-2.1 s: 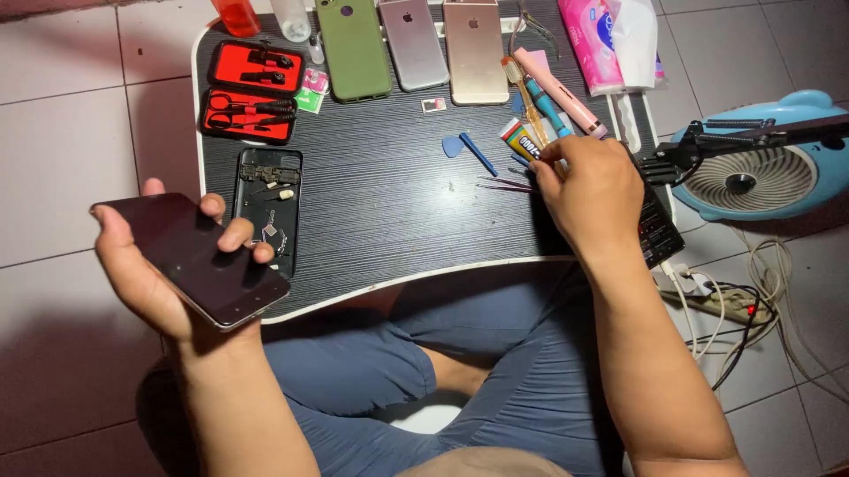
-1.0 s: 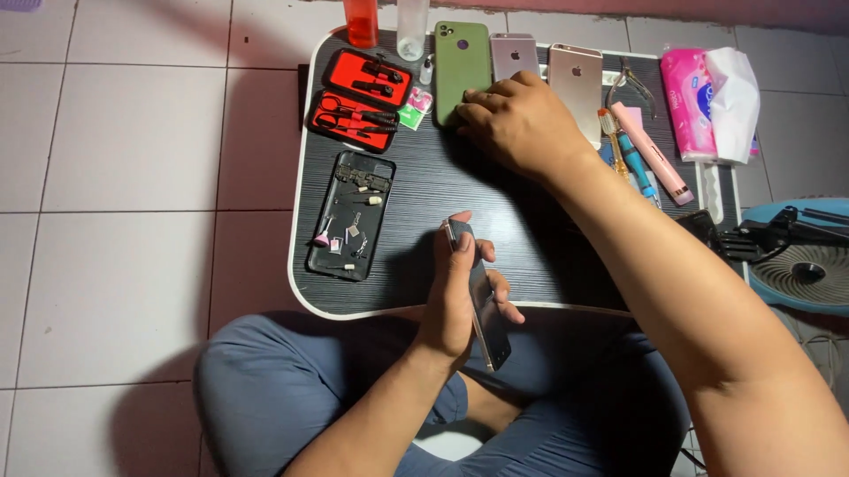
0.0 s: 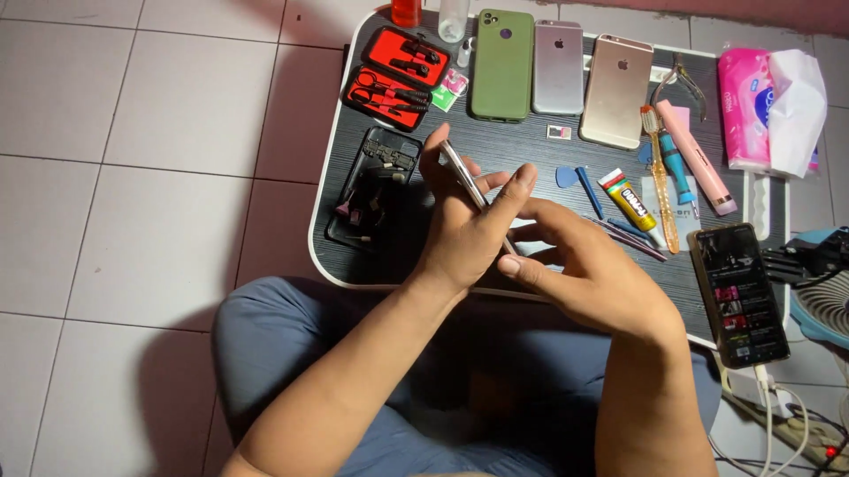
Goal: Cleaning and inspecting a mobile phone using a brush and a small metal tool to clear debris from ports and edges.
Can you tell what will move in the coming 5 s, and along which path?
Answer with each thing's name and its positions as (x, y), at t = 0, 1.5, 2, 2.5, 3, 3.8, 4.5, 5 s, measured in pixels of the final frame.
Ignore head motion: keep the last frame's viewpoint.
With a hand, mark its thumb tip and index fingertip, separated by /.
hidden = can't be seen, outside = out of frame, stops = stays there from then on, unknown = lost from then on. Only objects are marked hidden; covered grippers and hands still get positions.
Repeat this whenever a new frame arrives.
black-screen smartphone: (475, 196) (573, 183) (580, 179) (584, 181) (583, 182) (593, 178) (521, 199) (497, 216)
left hand: (525, 177)/(452, 131) (461, 156)/(483, 116) (444, 154)/(476, 112) (438, 146)/(479, 112) (443, 145)/(484, 105) (438, 147)/(488, 107) (517, 178)/(486, 133) (484, 165)/(471, 136)
right hand: (503, 261)/(487, 213) (621, 153)/(550, 169) (607, 190)/(543, 181) (616, 189)/(546, 161) (628, 172)/(539, 167) (642, 167)/(557, 163) (516, 228)/(524, 172) (707, 238)/(777, 214)

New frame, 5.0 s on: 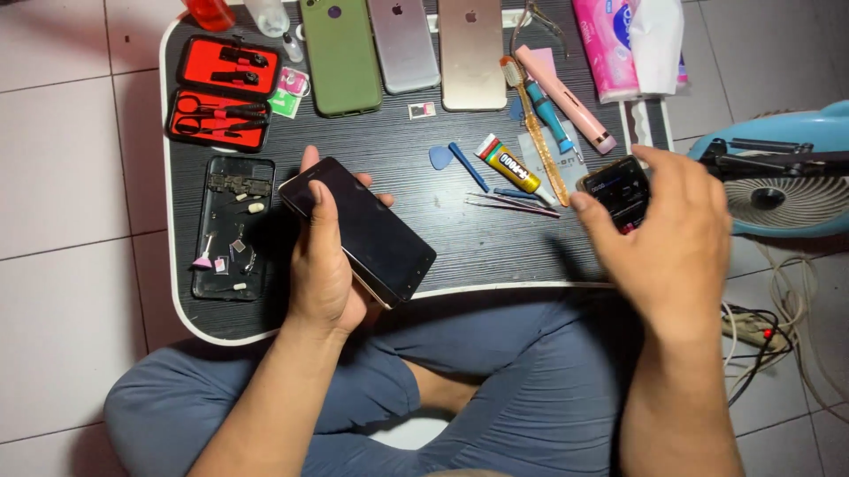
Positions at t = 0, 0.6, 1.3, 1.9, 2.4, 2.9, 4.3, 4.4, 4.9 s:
black-screen smartphone: (361, 232) (357, 232) (314, 220) (391, 187) (393, 186) (405, 181) (373, 192) (359, 195) (327, 214)
gold phone back cover: hidden hidden hidden (322, 240) (323, 244) (327, 242) (321, 230) (313, 230) (296, 225)
left hand: (314, 188)/(311, 149) (308, 188)/(311, 149) (264, 191)/(253, 142) (199, 207)/(281, 137) (199, 210)/(283, 146) (195, 214)/(299, 144) (211, 225)/(282, 149) (227, 222)/(281, 153) (233, 232)/(270, 156)
right hand: (579, 196)/(640, 153) (595, 214)/(649, 166) (337, 294)/(332, 199) (434, 215)/(396, 198) (442, 203)/(390, 197) (460, 184)/(408, 172) (411, 232)/(385, 185) (397, 245)/(378, 184) (372, 264)/(360, 200)

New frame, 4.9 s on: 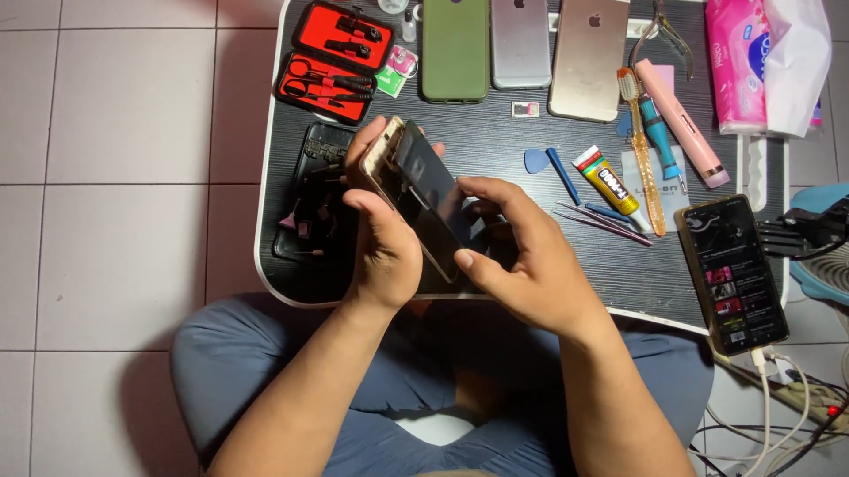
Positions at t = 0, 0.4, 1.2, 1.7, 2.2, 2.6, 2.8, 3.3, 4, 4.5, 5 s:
black-screen smartphone: (431, 196) (434, 200) (450, 184) (472, 212) (478, 216) (483, 219) (487, 226) (465, 204) (488, 223) (502, 219) (505, 231)
left hand: (350, 197)/(385, 129) (358, 196)/(395, 131) (390, 167)/(391, 119) (444, 189)/(455, 171) (436, 193)/(456, 193) (425, 223)/(445, 216) (438, 254)/(454, 236) (408, 160)/(421, 158) (464, 225)/(479, 209) (444, 215)/(452, 203) (494, 230)/(494, 215)
right hand: (463, 254)/(462, 188) (445, 260)/(445, 196) (503, 193)/(511, 147) (509, 220)/(511, 195) (509, 218)/(512, 203) (505, 233)/(531, 206) (517, 233)/(537, 229) (454, 272)/(493, 205) (506, 244)/(508, 216) (517, 236)/(553, 193) (512, 239)/(522, 224)

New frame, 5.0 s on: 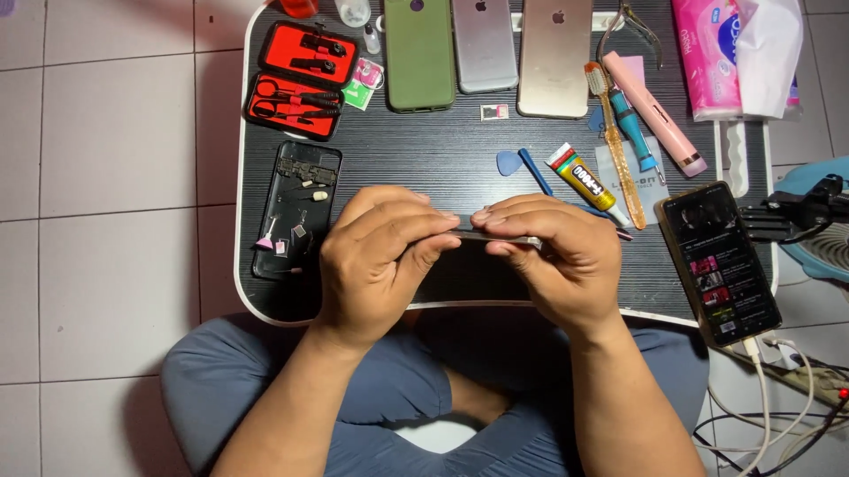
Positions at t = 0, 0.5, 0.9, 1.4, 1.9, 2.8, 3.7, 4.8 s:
black-screen smartphone: (471, 238) (477, 232) (459, 234) (454, 231) (436, 211) (420, 205) (341, 207) (363, 222)
small SIM card tray: (494, 113) (494, 113) (494, 113) (494, 113) (494, 113) (494, 113) (491, 118) (429, 261)
left hand: (457, 239)/(457, 223) (462, 272)/(474, 215) (427, 232)/(444, 223) (447, 236)/(440, 228) (422, 221)/(414, 196) (379, 192)/(371, 150) (348, 204)/(338, 160) (357, 228)/(361, 148)
right hand: (480, 245)/(489, 230) (485, 251)/(487, 232) (479, 247)/(469, 223) (478, 243)/(462, 228) (466, 231)/(451, 207) (476, 258)/(454, 240) (506, 123)/(513, 108) (423, 272)/(443, 226)

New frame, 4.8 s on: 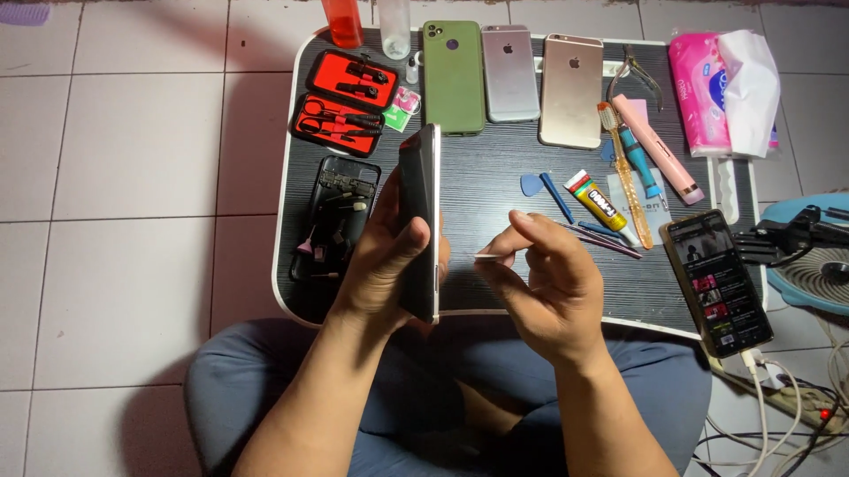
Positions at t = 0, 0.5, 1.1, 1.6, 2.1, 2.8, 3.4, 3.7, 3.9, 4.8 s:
black-screen smartphone: (421, 223) (445, 234) (461, 273) (451, 292) (463, 292) (457, 286) (447, 291) (451, 276) (455, 230) (428, 233)
small SIM card tray: (488, 256) (492, 277) (471, 287) (465, 289) (468, 261) hidden hidden hidden hidden hidden
left hand: (423, 225)/(416, 159) (426, 228)/(442, 158) (471, 241)/(499, 210) (480, 232)/(471, 272) (479, 248)/(517, 289) (458, 248)/(512, 290) (473, 236)/(495, 284) (476, 233)/(471, 266) (450, 223)/(420, 169) (392, 231)/(413, 221)
right hand: (476, 268)/(505, 224) (497, 275)/(497, 270) (489, 291)/(485, 289) (485, 292)/(471, 281) (483, 267)/(469, 240) (481, 259)/(452, 250) (470, 284)/(457, 266) (468, 259)/(488, 248) (560, 227)/(543, 155) (463, 249)/(462, 211)

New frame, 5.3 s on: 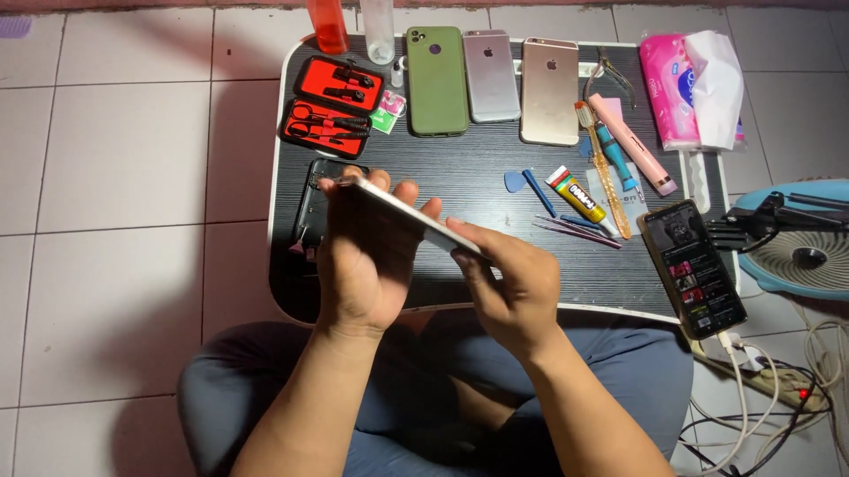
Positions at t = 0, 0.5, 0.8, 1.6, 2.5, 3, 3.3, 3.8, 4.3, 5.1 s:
black-screen smartphone: (414, 223) (402, 218) (406, 234) (377, 300) (342, 283) (339, 281) (348, 286) (380, 292) (362, 290) (468, 252)
thin black screwdriver: hidden hidden hidden hidden hidden (362, 164) (387, 167) (372, 162) (351, 186) (536, 167)
left hand: (324, 186)/(360, 186) (399, 199)/(408, 173) (415, 226)/(422, 193) (399, 304)/(388, 250) (362, 283)/(344, 227) (362, 283)/(352, 223) (372, 287)/(363, 228) (399, 289)/(388, 236) (383, 291)/(371, 239) (493, 251)/(494, 210)
right hand: (458, 251)/(451, 228) (415, 276)/(429, 246) (500, 260)/(501, 221) (358, 146)/(364, 139) (343, 143)/(349, 134) (359, 156)/(356, 163) (383, 153)/(376, 157) (361, 171)/(357, 155) (349, 193)/(348, 174) (510, 198)/(545, 116)

